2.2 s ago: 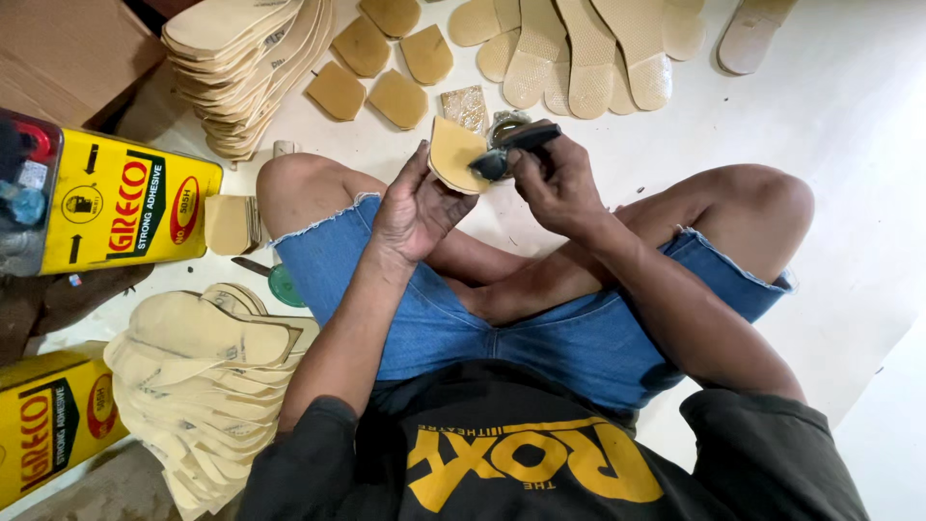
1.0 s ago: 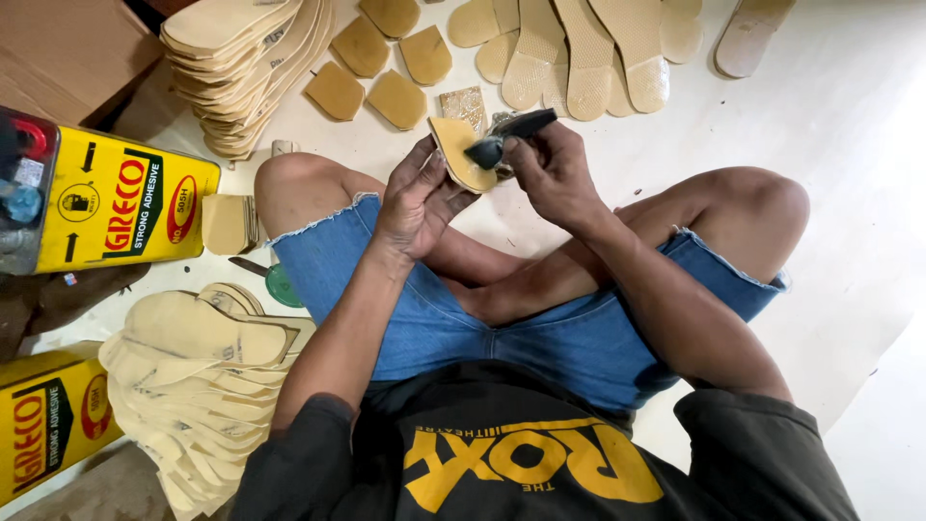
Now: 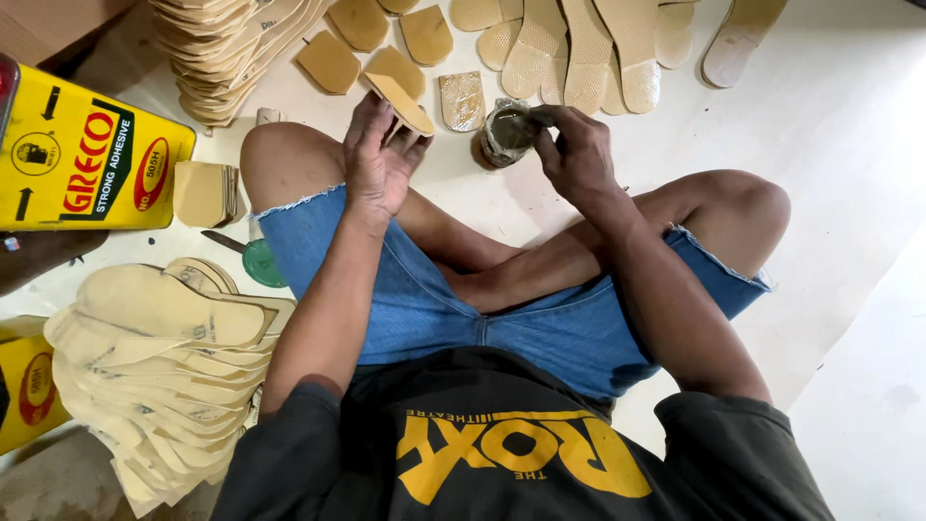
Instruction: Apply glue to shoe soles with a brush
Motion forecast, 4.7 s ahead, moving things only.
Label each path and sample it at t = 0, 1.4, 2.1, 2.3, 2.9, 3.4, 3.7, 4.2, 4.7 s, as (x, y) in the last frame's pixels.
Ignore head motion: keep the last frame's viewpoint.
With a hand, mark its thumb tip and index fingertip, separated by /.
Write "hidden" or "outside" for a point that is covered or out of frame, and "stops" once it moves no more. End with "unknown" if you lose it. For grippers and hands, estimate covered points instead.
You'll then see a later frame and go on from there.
black glue brush: (537, 120) (542, 109) (534, 114) (530, 110) (567, 112) (558, 111) (589, 94) (585, 96) (576, 100)
tan rubber heel piece: (399, 104) (467, 149) (492, 159) (484, 154) (410, 116) (419, 10) outside outside outside
left hand: (386, 105)/(387, 90) (443, 138)/(469, 123) (471, 147)/(489, 114) (465, 136)/(483, 105) (367, 111)/(389, 101) outside outside outside outside
right hand: (542, 131)/(532, 114) (545, 105)/(541, 98) (529, 114)/(522, 107) (528, 110)/(521, 103) (567, 107)/(562, 105) (555, 111)/(551, 109) (590, 97)/(586, 96) (583, 97)/(580, 96) (575, 102)/(573, 94)

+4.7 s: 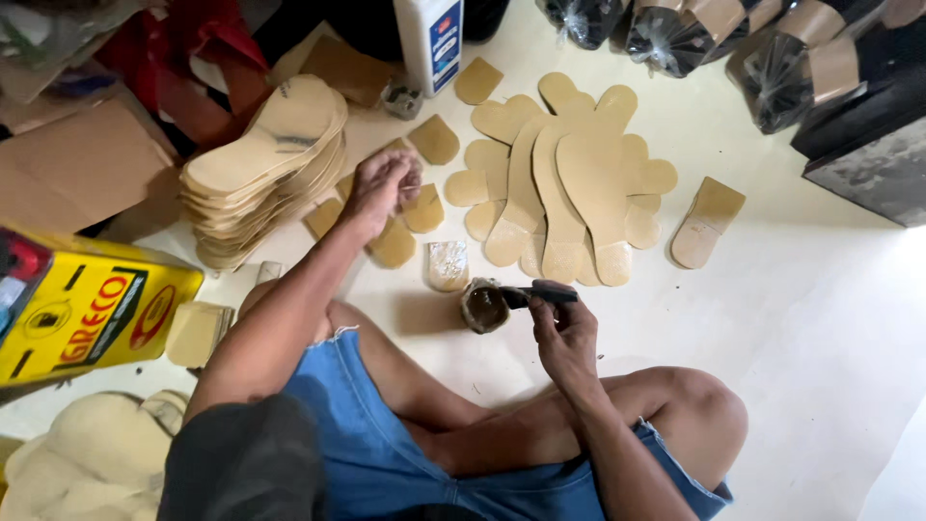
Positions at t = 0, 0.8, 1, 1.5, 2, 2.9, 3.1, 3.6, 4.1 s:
black glue brush: (538, 295) (509, 294) (490, 288) (523, 296) (493, 332) (451, 383) (466, 335) (469, 330) (482, 344)
tan rubber heel piece: (192, 334) (192, 325) (176, 327) (249, 360) (406, 340) (427, 350) (428, 363) (417, 359) (418, 354)
left hand: (405, 160)/(410, 156) (216, 345)/(178, 331) (197, 337)/(155, 321) (246, 353)/(248, 319) (375, 339)/(400, 303) (391, 345)/(417, 304) (399, 359)/(424, 316) (382, 358)/(410, 315) (385, 353)/(410, 312)
right hand: (537, 298)/(536, 289) (510, 299)/(514, 290) (500, 306)/(493, 297) (519, 298)/(519, 296) (484, 340)/(479, 330) (445, 381)/(443, 377) (469, 334)/(464, 327) (471, 328)/(466, 320) (480, 340)/(476, 334)

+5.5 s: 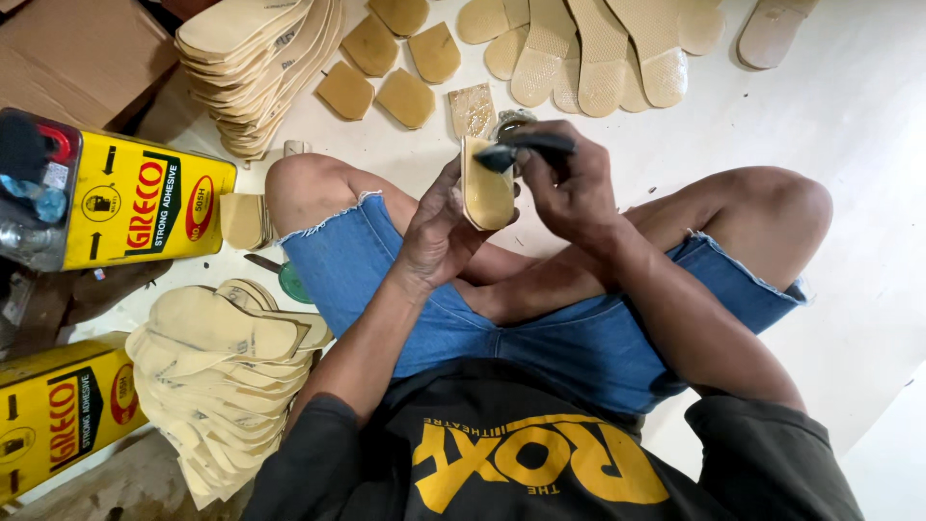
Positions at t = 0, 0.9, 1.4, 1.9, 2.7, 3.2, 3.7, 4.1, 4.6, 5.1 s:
black glue brush: (522, 149) (503, 185) (515, 198) (517, 163) (547, 130) (526, 150) (519, 158) (484, 217) (503, 165) (507, 154)
tan rubber heel piece: (488, 185) (474, 172) (448, 160) (451, 154) (409, 125) (416, 140) (442, 159) (461, 158) (462, 166) (480, 199)
left hand: (457, 193)/(478, 148) (446, 167)/(469, 154) (414, 150)/(450, 146) (426, 155)/(445, 138) (420, 151)/(378, 115) (413, 156)/(394, 131) (414, 163)/(433, 132) (436, 163)/(455, 143) (439, 167)/(459, 139) (455, 181)/(491, 161)
right hand: (523, 147)/(513, 133) (494, 183)/(484, 173) (504, 199)/(500, 206) (516, 166)/(508, 171) (546, 132)/(542, 135) (522, 157)/(518, 147) (518, 161)/(509, 159) (474, 215)/(465, 209) (510, 160)/(502, 164) (498, 147)/(491, 137)

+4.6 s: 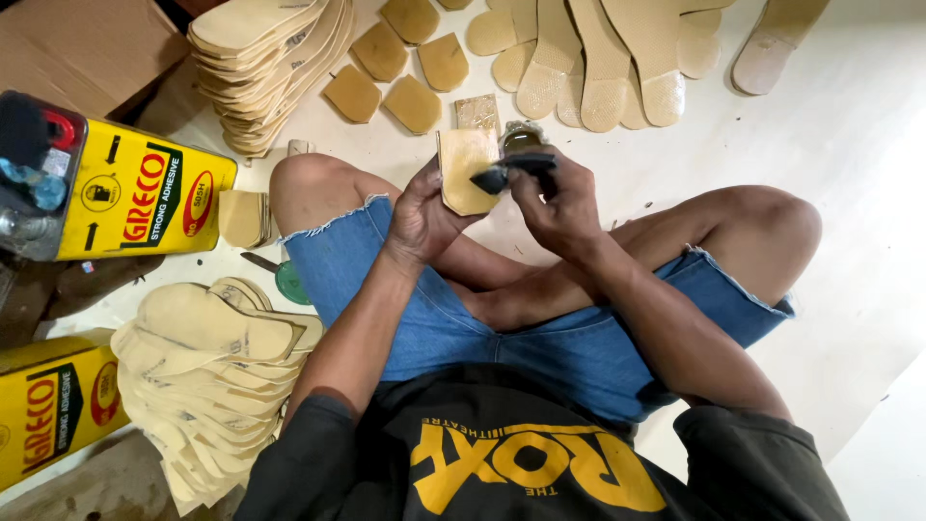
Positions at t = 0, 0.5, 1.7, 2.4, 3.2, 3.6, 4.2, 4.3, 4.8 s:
black glue brush: (512, 171) (518, 159) (605, 110) (612, 102) (608, 112) (529, 134) (564, 114) (568, 134) (531, 145)
tan rubber heel piece: (467, 171) (486, 204) outside outside outside hidden hidden hidden hidden
tan rubber heel piece: (239, 219) (239, 219) (239, 219) (239, 219) (239, 219) (241, 205) (310, 190) (370, 181) (480, 169)
left hand: (446, 171)/(467, 145) (463, 185)/(497, 167) outside outside (221, 169)/(220, 161) (263, 222)/(229, 207) (298, 183)/(309, 141) (326, 181)/(367, 140) (431, 154)/(475, 128)
right hand: (519, 166)/(511, 169) (509, 152)/(503, 142) (603, 111)/(598, 117) (613, 106)/(630, 129) (605, 113)/(608, 96) (540, 145)/(535, 136) (559, 117)/(556, 108) (568, 145)/(567, 143) (528, 149)/(529, 136)

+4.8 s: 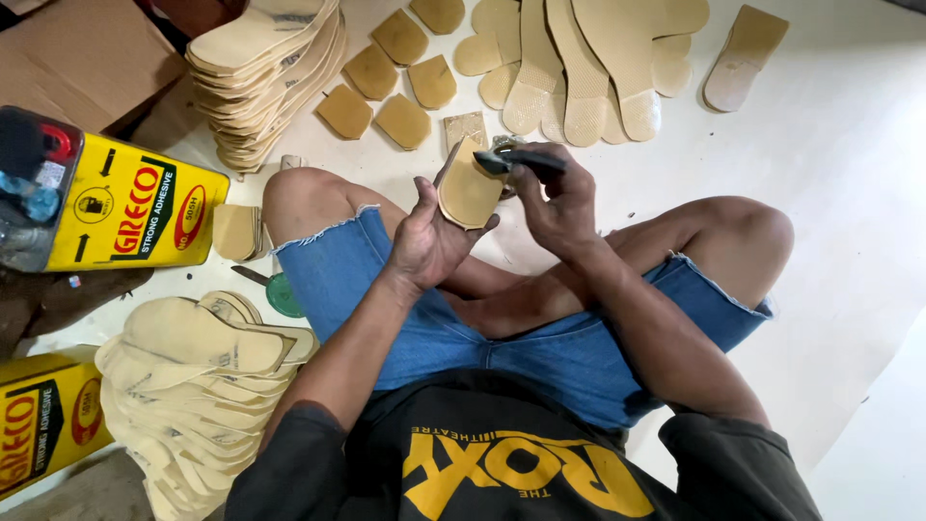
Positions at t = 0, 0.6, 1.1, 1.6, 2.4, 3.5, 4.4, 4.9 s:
black glue brush: (518, 162) (537, 145) (522, 154) (510, 179) (528, 155) (497, 179) (501, 195) (509, 168)
tan rubber heel piece: (470, 185) (479, 187) (464, 186) (453, 188) (468, 185) (468, 197) (451, 185) (459, 182)
left hand: (424, 172)/(465, 147) (444, 176)/(477, 149) (434, 187)/(456, 151) (426, 194)/(445, 157) (443, 194)/(462, 157) (443, 180)/(473, 185) (421, 169)/(453, 175) (430, 172)/(460, 175)
right hand: (515, 166)/(516, 154) (538, 142)/(534, 134) (520, 154)/(515, 144) (504, 173)/(499, 163) (531, 156)/(523, 153) (495, 176)/(488, 176) (498, 199)/(495, 202) (514, 171)/(510, 177)

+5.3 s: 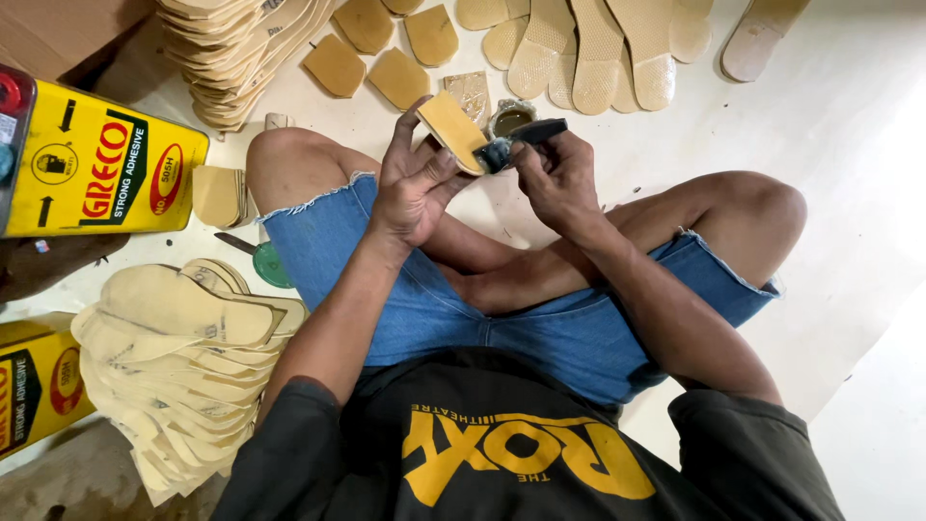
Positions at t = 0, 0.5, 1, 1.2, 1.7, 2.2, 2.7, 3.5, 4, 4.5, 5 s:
black glue brush: (519, 142) (540, 120) (535, 153) (510, 176) (496, 193) (510, 165) (542, 129) (551, 113) (618, 103) (650, 108) (609, 97)
tan rubber heel piece: (453, 132) (394, 120) (402, 136) (408, 144) (479, 157) (476, 156) (483, 181) (501, 178) (537, 106) (764, 112) (768, 91)
left hand: (453, 151)/(429, 100) (421, 138)/(383, 105) (405, 137)/(404, 108) (404, 142)/(413, 114) (449, 160)/(473, 147) (441, 150)/(468, 136) (434, 172)/(473, 159) (451, 166)/(476, 130) (443, 127)/(462, 95) (637, 120)/(650, 120) (617, 173)/(620, 173)
right hand: (519, 141)/(519, 156) (539, 124)/(544, 120) (529, 151)/(538, 144) (514, 181)/(514, 184) (490, 192)/(477, 185) (505, 165)/(500, 164) (541, 128)/(542, 118) (546, 111)/(542, 102) (619, 97)/(616, 88) (644, 110)/(653, 86) (616, 102)/(620, 89)

